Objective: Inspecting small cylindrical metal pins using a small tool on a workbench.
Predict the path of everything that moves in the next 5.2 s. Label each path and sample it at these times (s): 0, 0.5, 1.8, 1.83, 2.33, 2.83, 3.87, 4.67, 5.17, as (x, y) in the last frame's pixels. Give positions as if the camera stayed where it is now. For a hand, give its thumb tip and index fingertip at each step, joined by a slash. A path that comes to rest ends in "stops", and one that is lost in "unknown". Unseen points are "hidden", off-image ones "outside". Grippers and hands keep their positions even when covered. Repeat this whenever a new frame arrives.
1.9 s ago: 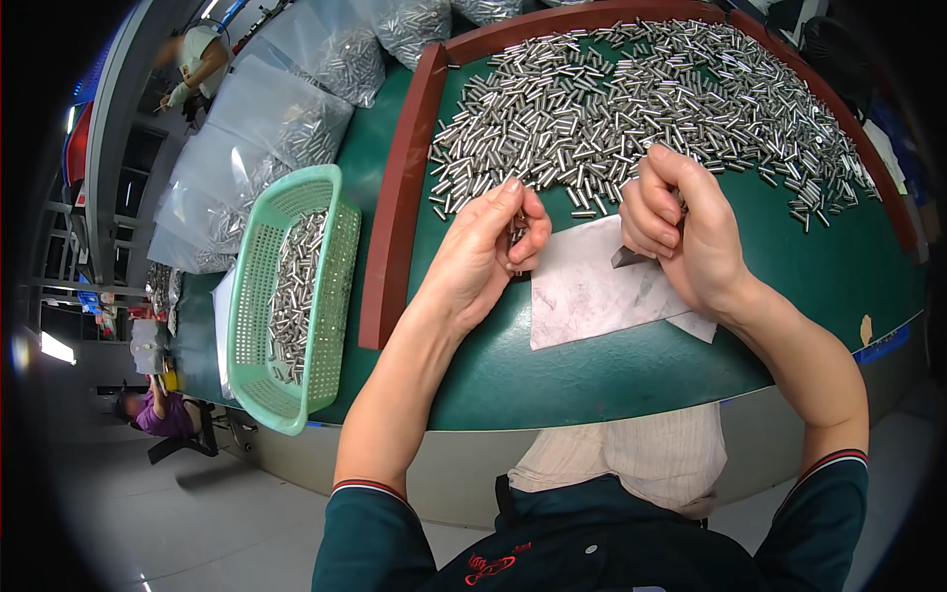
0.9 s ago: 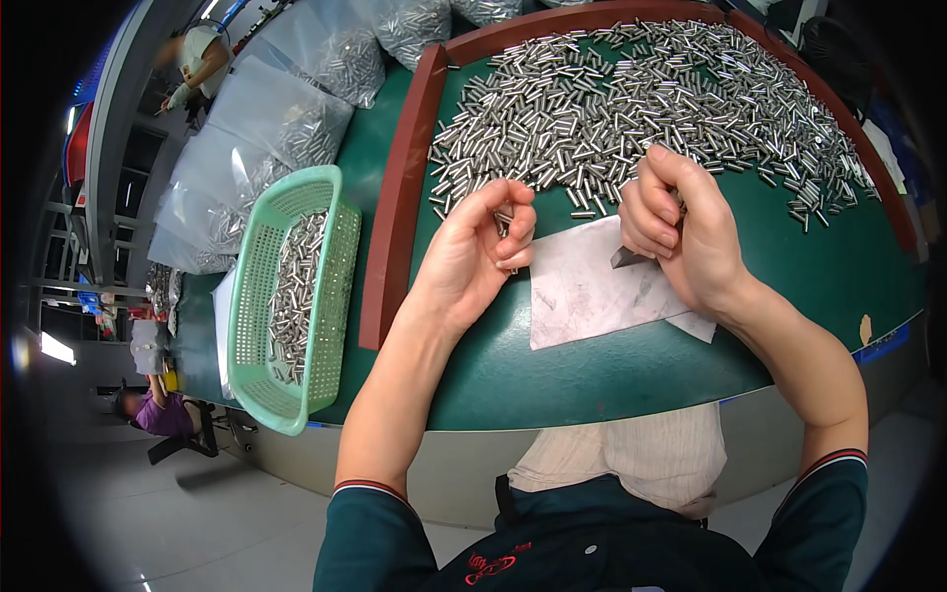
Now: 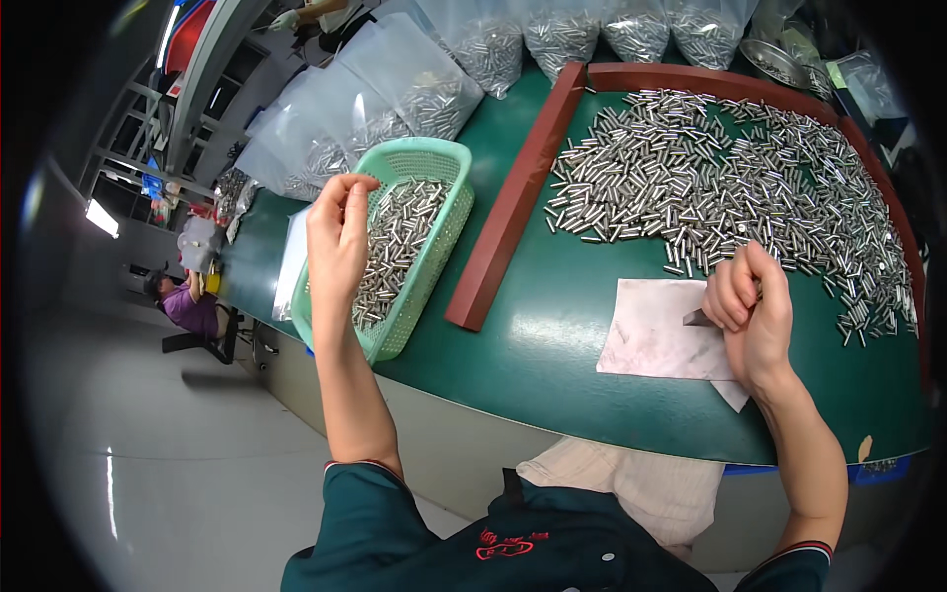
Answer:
left hand: (359, 186)/(370, 187) (349, 198)/(350, 196) (646, 268)/(647, 258) (643, 268)/(646, 258) (654, 263)/(667, 245) (639, 259)/(648, 251) (650, 261)/(658, 251) (654, 261)/(656, 252) (667, 257)/(662, 249)

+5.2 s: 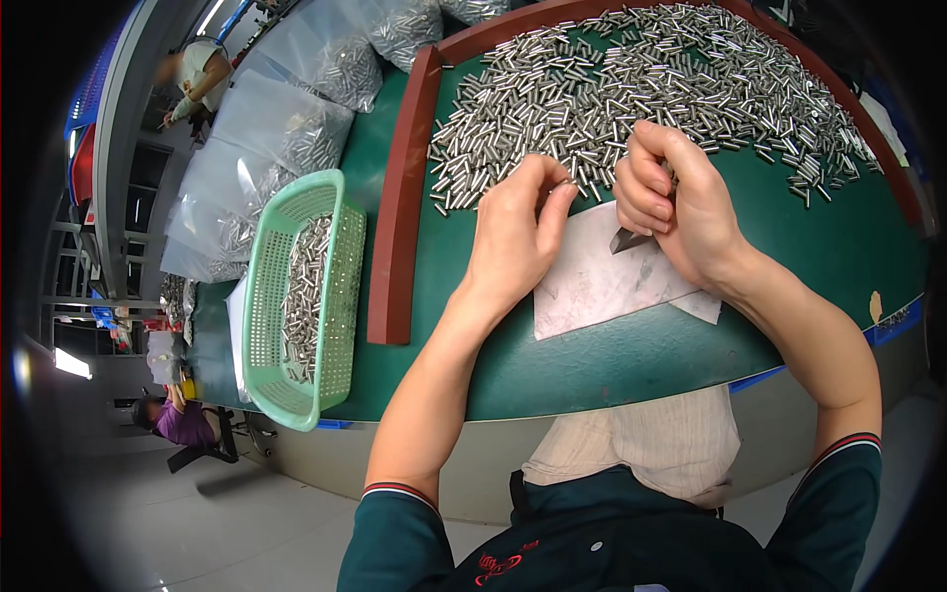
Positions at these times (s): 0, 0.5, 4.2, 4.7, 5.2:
small bunch of silver metal pins: (564, 182) (549, 178) (567, 211) (564, 211) hidden
left hand: (566, 192)/(558, 186) (533, 169)/(561, 161) (566, 187)/(578, 206) (582, 202)/(584, 208) (585, 197)/(596, 222)

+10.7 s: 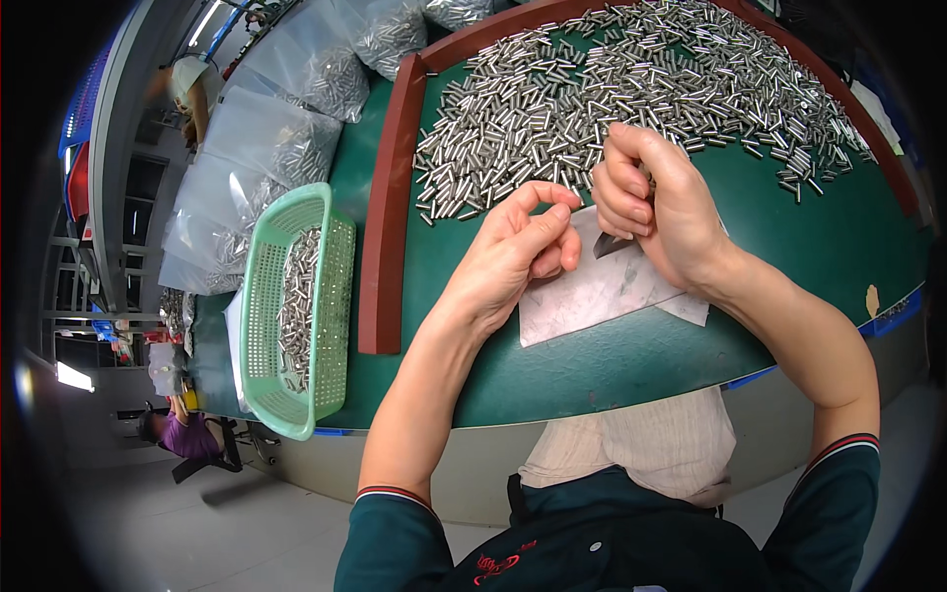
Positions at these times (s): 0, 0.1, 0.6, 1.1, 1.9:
left hand: (565, 205)/(574, 205) (564, 203)/(572, 204) (566, 204)/(563, 204) (576, 207)/(567, 206) (540, 186)/(564, 208)

